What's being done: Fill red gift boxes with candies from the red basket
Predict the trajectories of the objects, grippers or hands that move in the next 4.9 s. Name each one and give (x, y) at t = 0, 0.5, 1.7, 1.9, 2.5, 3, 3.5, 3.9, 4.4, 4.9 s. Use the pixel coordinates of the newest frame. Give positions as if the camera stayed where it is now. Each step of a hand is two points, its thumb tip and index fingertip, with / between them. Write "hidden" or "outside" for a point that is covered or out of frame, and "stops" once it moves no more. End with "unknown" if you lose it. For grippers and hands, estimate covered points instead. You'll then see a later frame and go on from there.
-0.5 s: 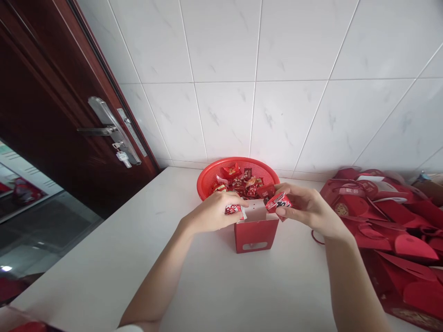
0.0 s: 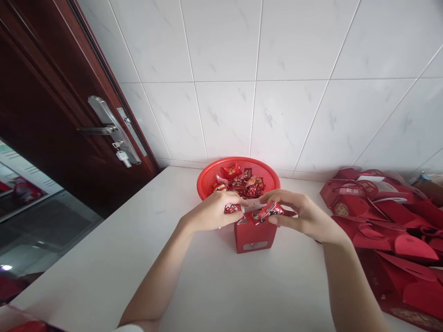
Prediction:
red candy packet with black lettering: (269, 211) hidden (256, 203) (255, 205) (257, 207) (256, 202) (258, 209) hidden hidden hidden
red and white candy packet: (233, 209) (232, 208) (231, 207) (231, 210) (230, 210) (229, 213) (229, 213) (230, 212) (250, 197) (256, 216)
left hand: (242, 212)/(253, 209) (242, 212)/(250, 209) (242, 204)/(249, 208) (233, 198)/(251, 202) (233, 201)/(249, 202) (231, 205)/(247, 208) (230, 205)/(245, 205) (233, 203)/(246, 200) (257, 200)/(249, 186) (246, 216)/(251, 222)

